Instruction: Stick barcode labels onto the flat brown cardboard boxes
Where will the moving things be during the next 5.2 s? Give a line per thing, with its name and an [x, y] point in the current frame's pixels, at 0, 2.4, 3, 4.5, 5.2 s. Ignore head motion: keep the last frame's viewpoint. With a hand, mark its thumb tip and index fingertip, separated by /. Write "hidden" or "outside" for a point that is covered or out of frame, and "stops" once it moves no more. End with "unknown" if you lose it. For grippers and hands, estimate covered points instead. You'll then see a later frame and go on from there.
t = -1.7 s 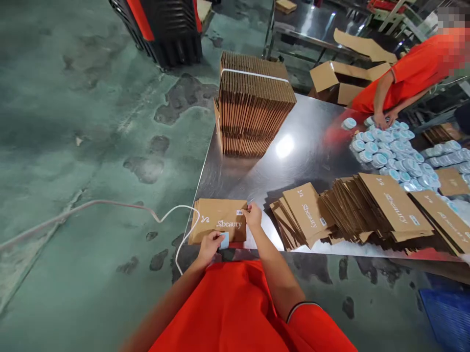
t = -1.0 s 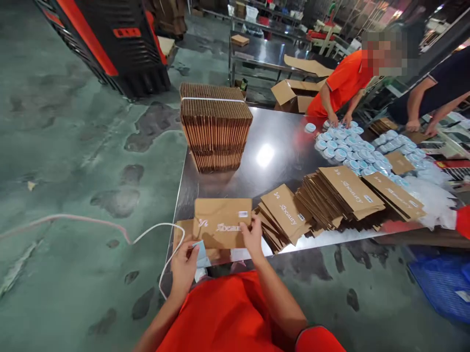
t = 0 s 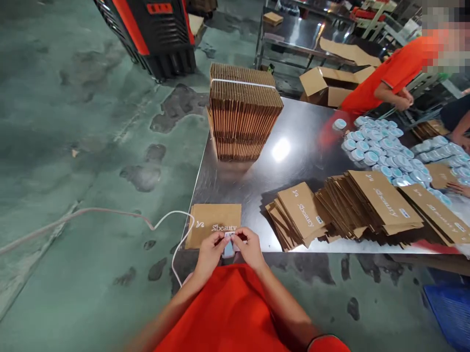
light blue label backing strip: [228, 247] [220, 238] [224, 243] [217, 241] [215, 242]
flat brown Sbeauty box: [214, 225] [303, 211] stops
small white barcode label: [230, 235] [321, 221] stops
small white barcode label: hidden hidden [225, 239] [233, 215] [234, 216]
left hand: [229, 237]/[228, 241] [219, 232]/[219, 230] [226, 243]/[231, 236] [219, 235]/[219, 236] [215, 234]/[214, 237]
right hand: [233, 236]/[232, 238] [313, 220]/[319, 220] [228, 237]/[228, 238] [236, 213]/[234, 216] [239, 215]/[239, 213]

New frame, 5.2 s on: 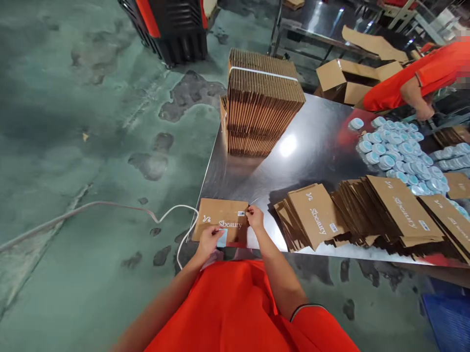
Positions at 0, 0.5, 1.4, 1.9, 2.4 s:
light blue label backing strip: [222, 238] [216, 239] [236, 243] [233, 247] [222, 238]
flat brown Sbeauty box: [220, 221] [228, 215] [318, 213] stops
small white barcode label: [241, 213] [250, 209] [337, 225] stops
small white barcode label: hidden hidden [235, 236] [241, 226] hidden
left hand: [222, 230]/[221, 233] [217, 229]/[216, 232] [237, 238]/[237, 233] [233, 237]/[227, 247] [223, 232]/[223, 233]
right hand: [247, 212]/[246, 210] [252, 216]/[258, 206] [242, 237]/[240, 233] [244, 225]/[243, 229] unknown

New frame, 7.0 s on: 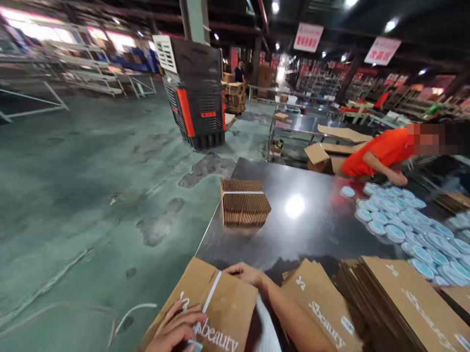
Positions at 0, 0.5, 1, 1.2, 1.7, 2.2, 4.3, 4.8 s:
bundle of flat brown boxes: [206, 315] [210, 310] [213, 306] [212, 316] [212, 316] [212, 320] [208, 312] [205, 325]
flat brown Sbeauty box: [206, 313] [209, 309] [212, 305] [211, 314] [210, 314] [211, 317] [209, 309] [205, 323]

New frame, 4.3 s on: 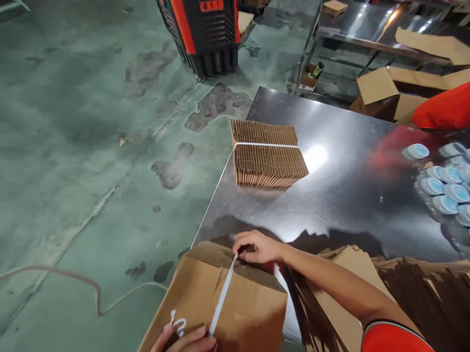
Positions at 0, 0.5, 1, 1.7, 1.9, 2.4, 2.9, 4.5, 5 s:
bundle of flat brown boxes: [219, 308] [216, 315] [211, 337] outside stops
white plastic strap: [223, 293] [223, 295] [225, 285] [227, 280] [233, 263] [233, 260] outside [298, 344] [298, 344]
flat brown Sbeauty box: [219, 313] [216, 321] [209, 349] outside stops
small white barcode label: hidden hidden hidden hidden hidden hidden hidden outside [271, 275]
right hand: [236, 256]/[234, 257] [233, 255]/[233, 257] [245, 228]/[239, 224] [218, 323]/[212, 314] [227, 351]/[219, 334] outside outside outside [278, 339]/[276, 348]

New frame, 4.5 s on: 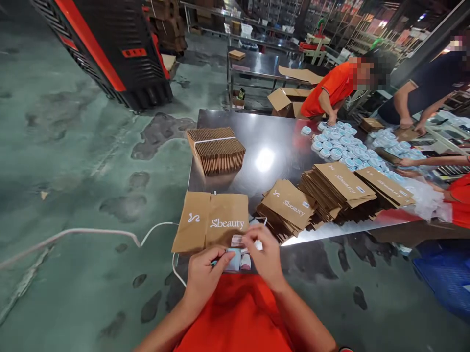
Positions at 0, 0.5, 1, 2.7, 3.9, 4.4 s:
light blue label backing strip: [233, 260] [234, 247] [233, 249] hidden [229, 246] [229, 245]
small white barcode label: [237, 241] [244, 209] [241, 210] [313, 207] stops
left hand: [232, 250]/[227, 266] [233, 240]/[233, 248] [233, 241]/[232, 249] unknown
right hand: [245, 233]/[244, 239] [246, 205]/[247, 211] [242, 205]/[245, 211] [283, 218]/[285, 213] [246, 206]/[247, 213] [245, 207]/[244, 212]

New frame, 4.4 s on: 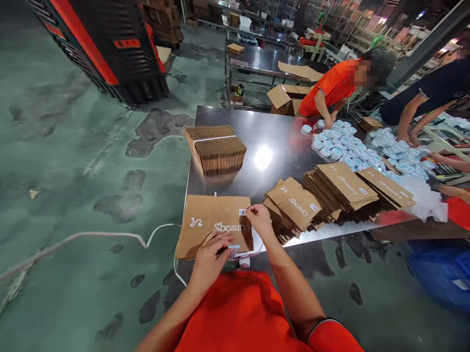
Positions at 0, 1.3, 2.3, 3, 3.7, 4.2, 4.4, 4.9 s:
light blue label backing strip: [232, 251] [224, 254] [223, 256] [222, 249] [219, 250] [223, 257] [227, 254] [223, 260]
flat brown Sbeauty box: [215, 226] hidden [295, 203] [295, 203] [295, 203] hidden hidden hidden
flat brown Sbeauty box: hidden [216, 226] [216, 226] [216, 226] [216, 225] [296, 205] stops
small white barcode label: [242, 212] hidden [312, 210] [312, 210] [312, 210] hidden hidden hidden
small white barcode label: hidden hidden [246, 213] [242, 210] [245, 210] [315, 210] stops
left hand: [231, 246]/[234, 249] [222, 253]/[226, 247] [226, 246]/[226, 251] [226, 239]/[225, 243] [224, 240]/[219, 240] [225, 249]/[229, 250] [231, 249]/[231, 241] [225, 252]/[224, 264]

